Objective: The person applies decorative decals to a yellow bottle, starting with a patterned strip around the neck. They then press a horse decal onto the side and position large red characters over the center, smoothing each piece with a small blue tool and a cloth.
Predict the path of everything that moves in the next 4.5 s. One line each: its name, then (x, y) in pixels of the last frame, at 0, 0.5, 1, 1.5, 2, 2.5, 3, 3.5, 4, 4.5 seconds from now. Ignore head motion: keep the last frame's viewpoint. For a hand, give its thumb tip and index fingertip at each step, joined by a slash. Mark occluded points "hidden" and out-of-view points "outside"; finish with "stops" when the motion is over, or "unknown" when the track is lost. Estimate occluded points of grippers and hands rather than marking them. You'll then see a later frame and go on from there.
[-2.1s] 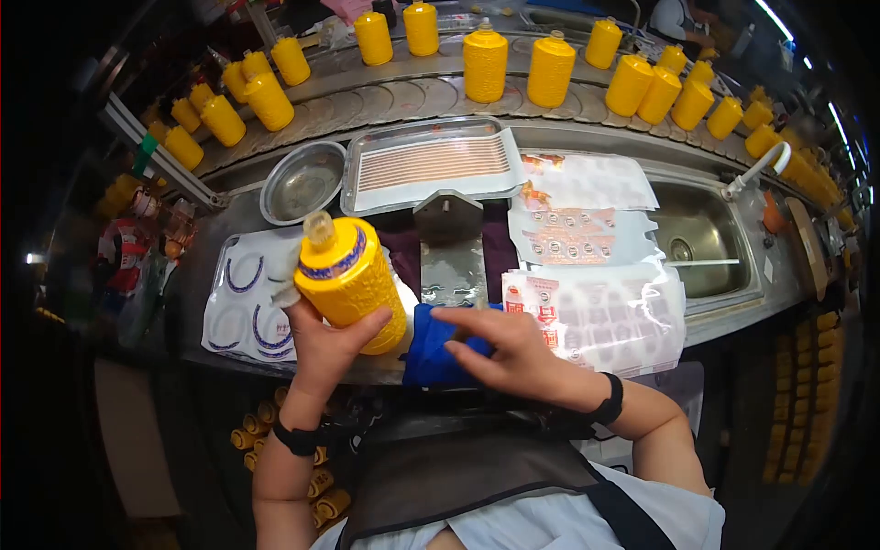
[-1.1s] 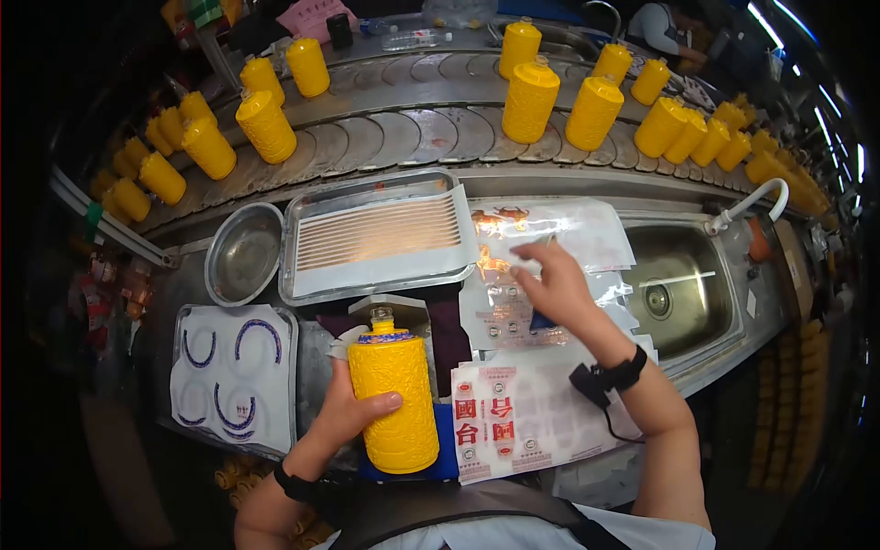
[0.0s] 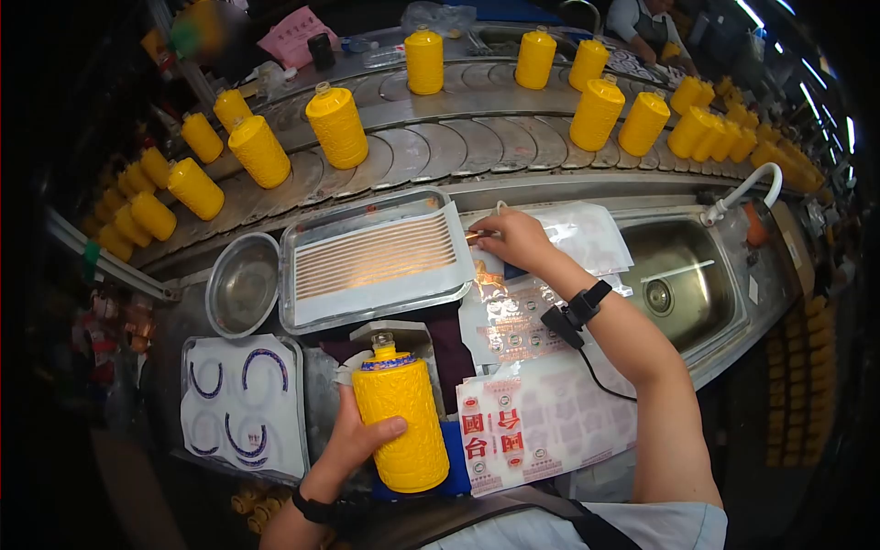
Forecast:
yellow embossed bottle with patterned neck band: (399, 419) (399, 413) (400, 409) (395, 408) (386, 406) (387, 402) stops
small blue squeegee: (514, 271) (580, 273) (666, 323) (659, 329) (455, 444) (470, 434) (456, 429) (455, 427) (448, 432) (444, 431)
brown horse decal: (480, 236) (534, 233) (643, 304) (617, 289) (384, 401) (393, 395) (391, 393) stops
left hand: (403, 422)/(372, 361) (400, 413)/(372, 357) (395, 405)/(373, 360) (396, 405)/(353, 347) (352, 393)/(345, 346) (362, 389)/(344, 345) (370, 392)/(347, 343) (355, 384)/(350, 347) (363, 392)/(349, 346) (362, 393)/(348, 346)
right hand: (481, 242)/(476, 226) (541, 240)/(541, 218) (645, 314)/(653, 310) (628, 296)/(626, 290) (407, 407)/(390, 376) (427, 382)/(424, 348) (408, 389)/(423, 348) (408, 380)/(424, 343) (400, 387)/(421, 345) (399, 387)/(418, 344)

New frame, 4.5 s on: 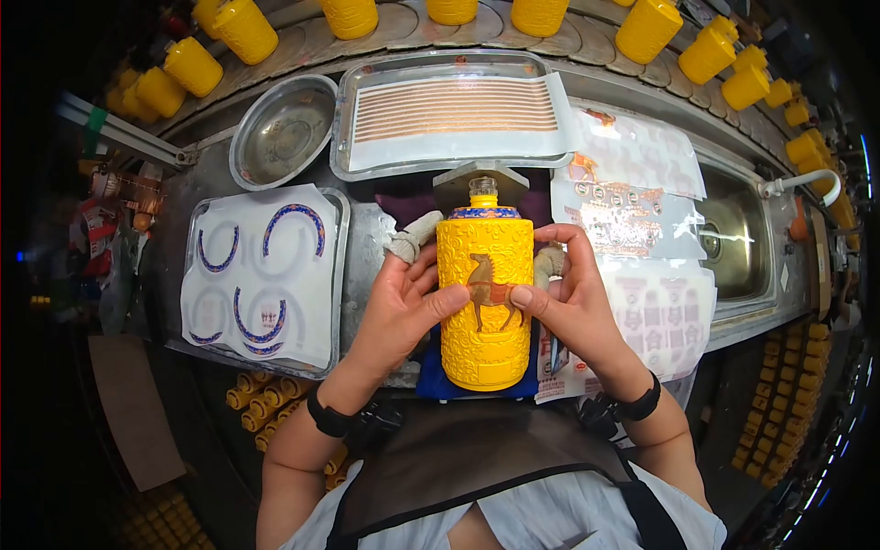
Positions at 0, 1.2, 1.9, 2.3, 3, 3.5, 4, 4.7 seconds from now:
small blue squeegee: (557, 352) (563, 346) (559, 350) (556, 352) (537, 288) (524, 250) (468, 352) (520, 233)
left hand: (465, 292)/(437, 218) (471, 286)/(437, 218) (470, 288)/(438, 222) (471, 293)/(437, 223) (471, 307)/(430, 226) (471, 308)/(432, 227) (432, 283)/(435, 232) (443, 283)/(446, 233)
right hand: (513, 289)/(538, 235) (523, 278)/(536, 232) (517, 285)/(537, 233) (513, 288)/(537, 236) (529, 300)/(538, 257) (517, 255)/(506, 225) (493, 374)/(466, 361) (509, 250)/(507, 227)

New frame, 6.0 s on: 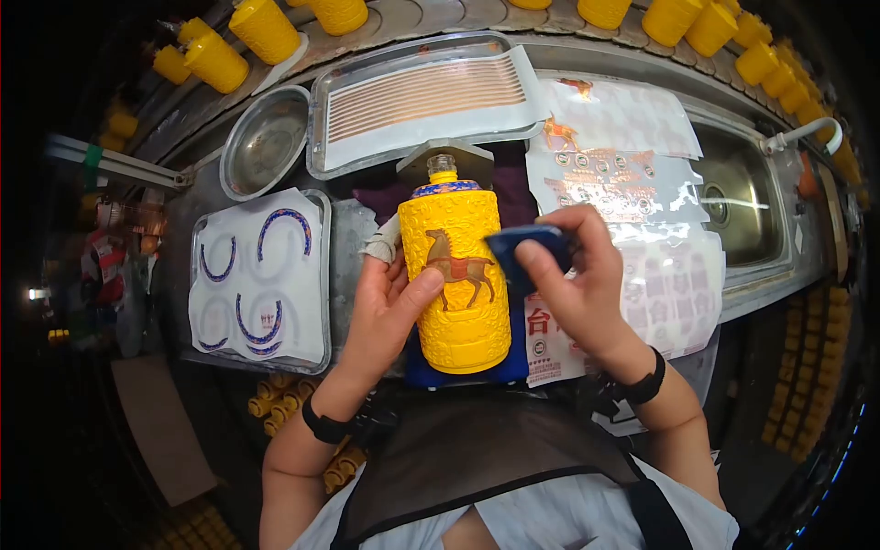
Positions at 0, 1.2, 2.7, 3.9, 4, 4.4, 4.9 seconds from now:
small blue squeegee: (528, 253) (523, 272) (525, 345) (538, 360) (545, 359) (550, 351) (539, 352)
small calligraphy text decal: (268, 320) (268, 320) (268, 320) (268, 320) (268, 320) (268, 318) (245, 259)
left hand: (437, 276)/(415, 220) (436, 273)/(416, 223) (428, 328)/(424, 281) (444, 383)/(396, 276) (407, 370)/(354, 271) (258, 314)/(245, 288) (243, 257)/(222, 251)
right hand: (525, 249)/(544, 231) (530, 258)/(547, 244) (511, 333)/(498, 323) (527, 316)/(520, 303) (537, 311)/(530, 298) (542, 298)/(538, 284) (531, 294)/(528, 280)

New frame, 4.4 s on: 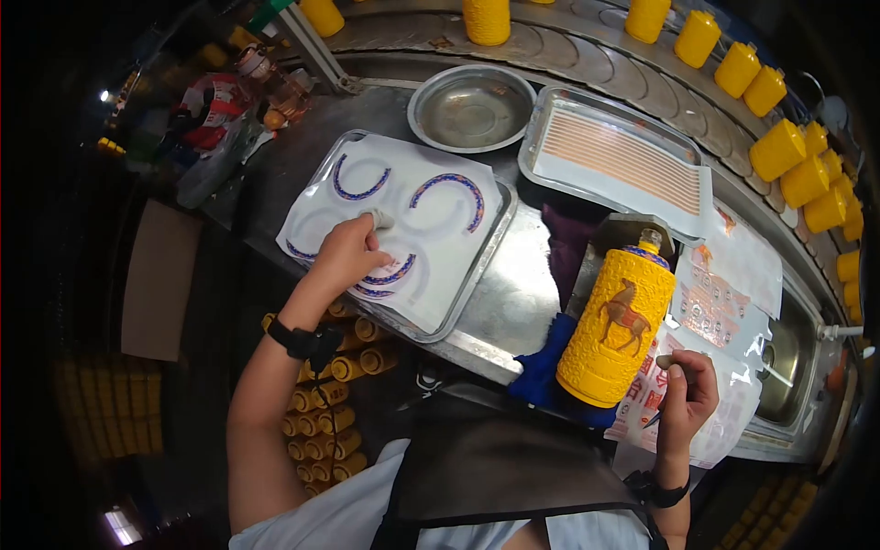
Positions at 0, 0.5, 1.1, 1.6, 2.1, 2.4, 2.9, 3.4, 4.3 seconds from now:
small blue squeegee: (661, 410) (652, 408) (657, 401) (662, 406) (672, 406) (676, 395) (681, 377) (658, 419) (658, 421)
small calligraphy text decal: (389, 265) (394, 198) (444, 216) (513, 243) (625, 391) (620, 366) (618, 365) (632, 365) (627, 366)
left hand: (382, 255)/(383, 224) (393, 194)/(373, 174) (405, 149)/(409, 139) (501, 240)/(505, 201) (616, 387)/(634, 343) (591, 353)/(590, 288) (620, 366)/(605, 280) (630, 368)/(619, 286) (626, 362)/(612, 286)
right hand: (674, 368)/(676, 357) (668, 362)/(669, 351) (668, 359)/(669, 350) (665, 364)/(669, 355) (644, 405)/(648, 398) (638, 404)/(650, 394) (661, 363)/(668, 345) (644, 374)/(660, 364) (645, 373)/(659, 364)

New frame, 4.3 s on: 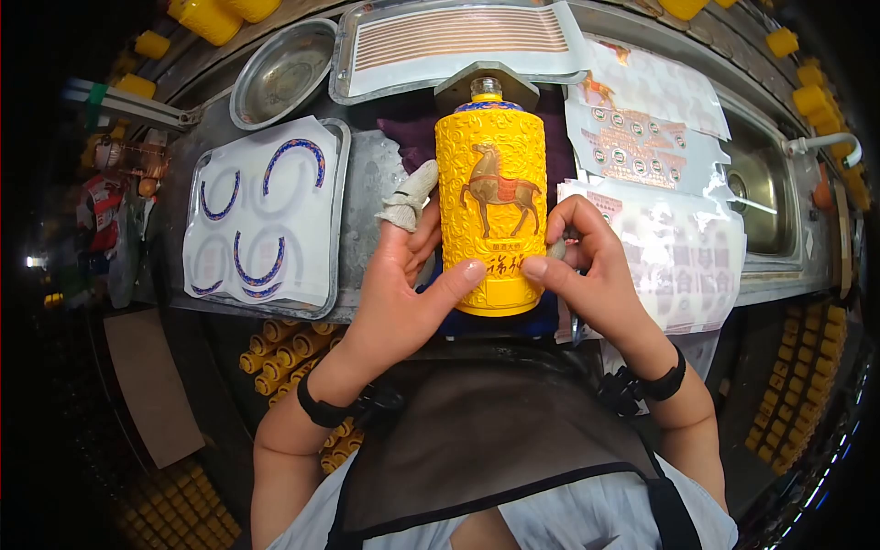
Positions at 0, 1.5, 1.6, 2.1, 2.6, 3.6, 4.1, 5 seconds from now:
small blue squeegee: (576, 322) (568, 321) (568, 322) (577, 322) (564, 321) (582, 268) (587, 258) (488, 281)
right hand: (527, 263)/(553, 244) (518, 267)/(549, 248) (518, 267)/(549, 248) (526, 263)/(550, 245) (516, 265)/(550, 247) (569, 258)/(587, 233) (574, 252)/(595, 230) (503, 344)/(471, 330)

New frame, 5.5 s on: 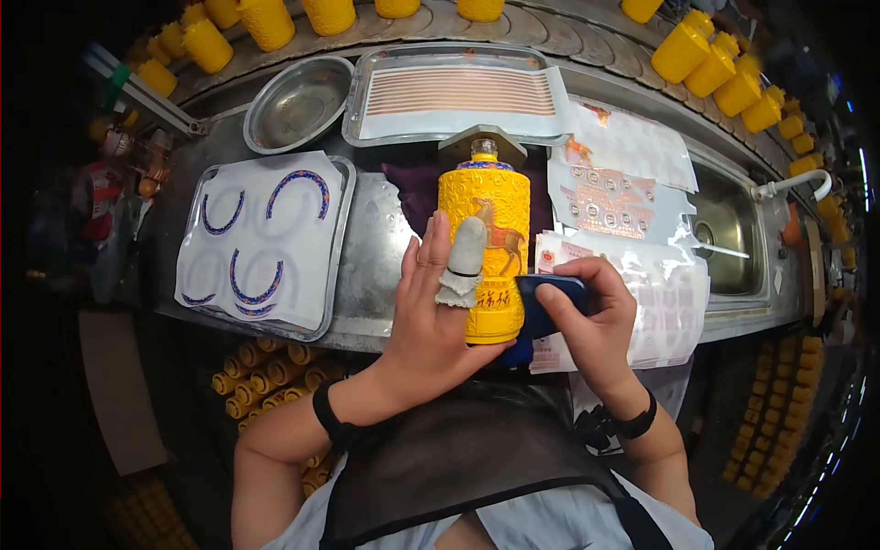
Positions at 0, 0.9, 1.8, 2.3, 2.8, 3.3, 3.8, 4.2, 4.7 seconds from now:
small blue squeegee: (550, 301) (581, 160) (560, 159) (659, 350) (576, 401) (584, 366) (583, 363) (576, 360) (572, 358)
brown horse decal: (500, 238) (437, 245) (426, 252) hidden hidden hidden hidden hidden hidden
thin gold strip decal: hidden (461, 112) (508, 99) (535, 275) (498, 370) (489, 329) stops
left hand: (501, 334)/(475, 234) (455, 343)/(414, 213) (471, 63)/(461, 37) (429, 262)/(453, 198) (486, 383)/(523, 338) (450, 336)/(447, 283) (478, 336)/(434, 256) (463, 333)/(426, 262) (457, 359)/(468, 341)
right hand: (544, 291)/(554, 274) (559, 116)/(583, 123) (539, 101)/(548, 100) (646, 290)/(637, 296) (536, 387)/(534, 377) (552, 333)/(558, 336) (554, 327)/(557, 332) (549, 326)/(554, 327) (544, 323)/(550, 327)

